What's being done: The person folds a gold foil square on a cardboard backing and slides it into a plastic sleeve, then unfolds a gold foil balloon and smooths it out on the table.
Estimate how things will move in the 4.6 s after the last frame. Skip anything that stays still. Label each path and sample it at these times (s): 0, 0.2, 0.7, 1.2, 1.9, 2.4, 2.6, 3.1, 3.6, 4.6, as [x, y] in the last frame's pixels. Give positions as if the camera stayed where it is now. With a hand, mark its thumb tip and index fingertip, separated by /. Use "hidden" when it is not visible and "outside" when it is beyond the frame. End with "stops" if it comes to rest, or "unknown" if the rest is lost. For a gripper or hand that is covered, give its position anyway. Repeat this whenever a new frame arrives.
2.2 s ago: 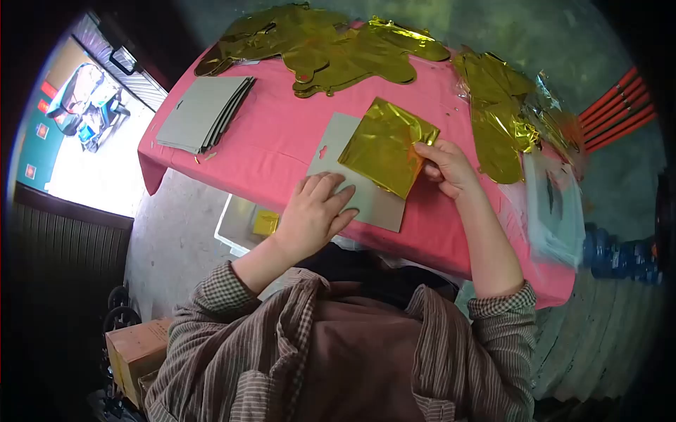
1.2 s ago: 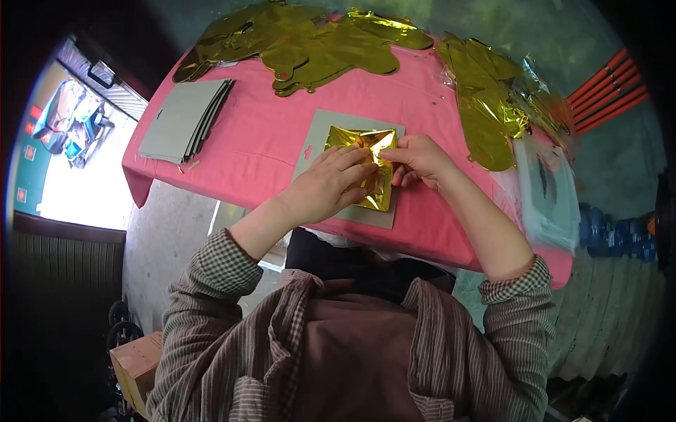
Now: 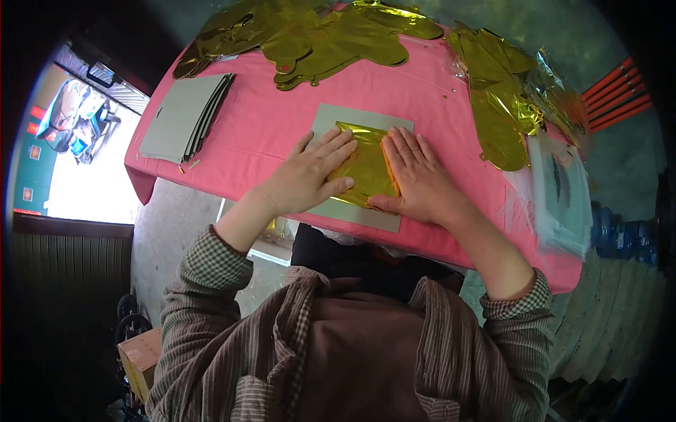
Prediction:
left hand: [345, 178]/[352, 141] [338, 156]/[345, 136] [373, 189]/[387, 155] [373, 186]/[388, 157] [375, 188]/[391, 159] [379, 190]/[390, 158] [376, 188]/[392, 157] [380, 192]/[390, 159] [378, 191]/[392, 159] [375, 192]/[387, 164]
right hand: [371, 202]/[391, 135] [371, 202]/[391, 137] [372, 199]/[393, 135] [525, 172]/[527, 159] [518, 185]/[519, 187] [441, 137]/[448, 135] [380, 122]/[382, 120] [406, 129]/[405, 126] [416, 117]/[422, 112] [362, 205]/[381, 121]

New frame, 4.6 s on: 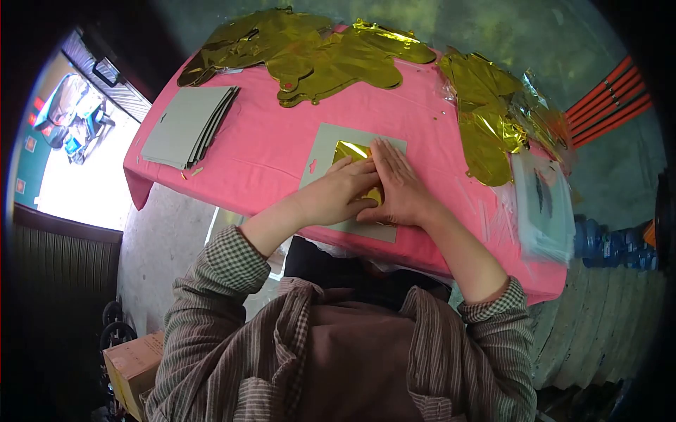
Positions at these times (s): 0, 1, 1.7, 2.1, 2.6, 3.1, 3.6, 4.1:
folded gold foil square: [359, 177] [360, 185] [363, 194] [352, 171] [353, 150] [358, 184] stops
gray cardboard backing: [352, 181] [350, 184] [353, 187] [343, 174] [344, 142] [348, 183] stops
clear plastic sleeve with printed warning: hidden hidden hidden [550, 209] [549, 195] [289, 134] [246, 166] [251, 169]
left hand: [370, 205]/[382, 180] [329, 212]/[347, 150] [429, 171]/[440, 158] [523, 203]/[525, 200] [530, 168]/[528, 164] [236, 124]/[237, 123] [185, 169]/[197, 150] [289, 228]/[301, 211]
right hand: [358, 218]/[377, 141] [377, 226]/[380, 150] [376, 230]/[378, 154] [379, 184]/[377, 155] [371, 211]/[369, 157] [378, 227]/[379, 151] unknown

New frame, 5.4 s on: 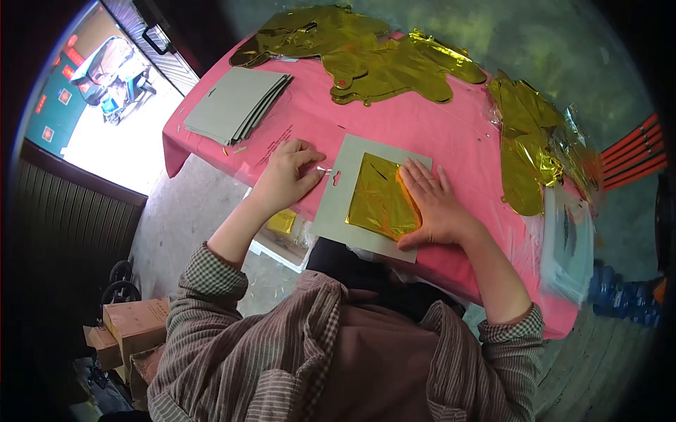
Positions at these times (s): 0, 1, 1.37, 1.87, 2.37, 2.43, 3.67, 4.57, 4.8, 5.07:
folded gold foil square: hidden hidden [382, 196] hidden hidden hidden [383, 197] [401, 187] [406, 185] [419, 177]
gray cardboard backing: hidden hidden [372, 194] hidden hidden hidden [376, 196] [377, 196] [395, 183] [410, 175]
clear plastic sleeve with printed warning: [294, 161] [299, 152] [298, 150] [301, 148] [294, 157] [294, 156] [305, 173] [312, 169] [336, 155] [351, 142]
left hand: [319, 173]/[322, 156] [318, 175]/[320, 159] [316, 176]/[319, 159] [316, 176]/[315, 163] [315, 171]/[316, 159] [316, 169]/[318, 154] [341, 183]/[343, 164] [354, 177]/[357, 152] [380, 165]/[384, 142] [394, 152]/[399, 131]

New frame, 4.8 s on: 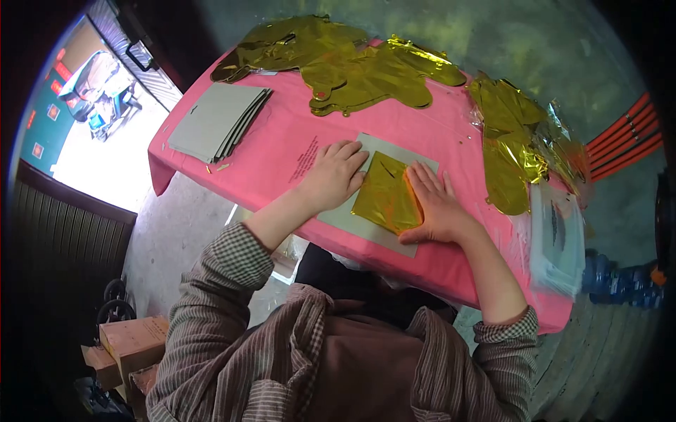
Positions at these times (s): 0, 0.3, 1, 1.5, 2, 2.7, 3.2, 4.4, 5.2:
folded gold foil square: [388, 194] [401, 185] [401, 185] [397, 184] [401, 187] [406, 193] [402, 197] [393, 195] [399, 194]
gray cardboard backing: [377, 193] [392, 184] [394, 184] [388, 179] [389, 182] [391, 186] [394, 194] [384, 190] [385, 190]
clear plastic sleeve with printed warning: [317, 169] [331, 155] [340, 155] [335, 152] [328, 158] [348, 158] [362, 179] [367, 181] [368, 183]
left hand: [361, 175]/[364, 153] [375, 162]/[379, 140] [376, 169]/[378, 154] [374, 172]/[380, 159] [361, 161]/[362, 154] [393, 184]/[394, 176] [373, 227]/[395, 163] unknown
right hand: [400, 244]/[412, 168] [409, 232]/[428, 161] [408, 231]/[427, 164] [398, 224]/[416, 158] unknown

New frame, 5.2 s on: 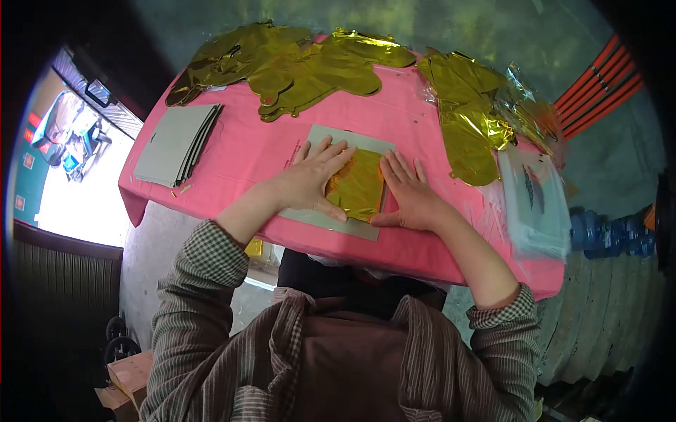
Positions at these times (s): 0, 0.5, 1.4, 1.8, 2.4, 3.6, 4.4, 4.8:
folded gold foil square: [355, 185] [343, 179] [338, 174] [337, 173] [315, 169] [335, 164] stops
gray cardboard backing: [340, 183] [331, 180] [323, 179] [324, 177] [310, 172] [333, 160] [333, 158] [336, 156]
clear plastic sleeve with printed warning: [322, 179] [323, 179] [317, 178] [318, 177] [310, 172] [333, 160] [333, 158] [336, 156]
left hand: [341, 222]/[353, 148] [347, 219]/[356, 152] [340, 181]/[334, 171] [342, 183]/[332, 178] [345, 185]/[338, 178] [339, 205]/[344, 182] [338, 198]/[342, 186] [353, 190]/[350, 174]

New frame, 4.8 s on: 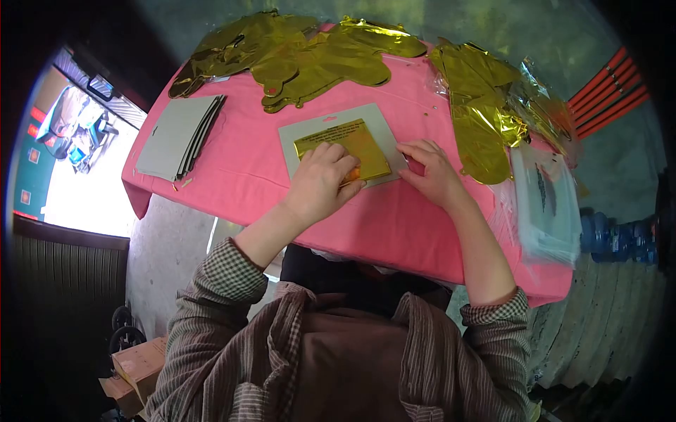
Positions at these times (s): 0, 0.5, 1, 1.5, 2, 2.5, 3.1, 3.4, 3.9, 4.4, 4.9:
left hand: [358, 186]/[355, 169] [358, 184]/[353, 170] [362, 238]/[370, 203] [365, 236]/[366, 204] [340, 160]/[345, 141] [347, 164]/[359, 147] [349, 165]/[358, 146] [351, 171]/[358, 144] [347, 170]/[351, 149] [359, 192]/[362, 178] [359, 191]/[366, 170]
right hand: [404, 172]/[400, 148] [399, 181]/[397, 149] [377, 184]/[372, 162] [371, 181]/[376, 174] [424, 180]/[430, 170] [422, 193]/[428, 191] [369, 195]/[373, 194] [377, 198]/[380, 197] [437, 193]/[444, 186] [398, 182]/[393, 158] [395, 183]/[394, 157]

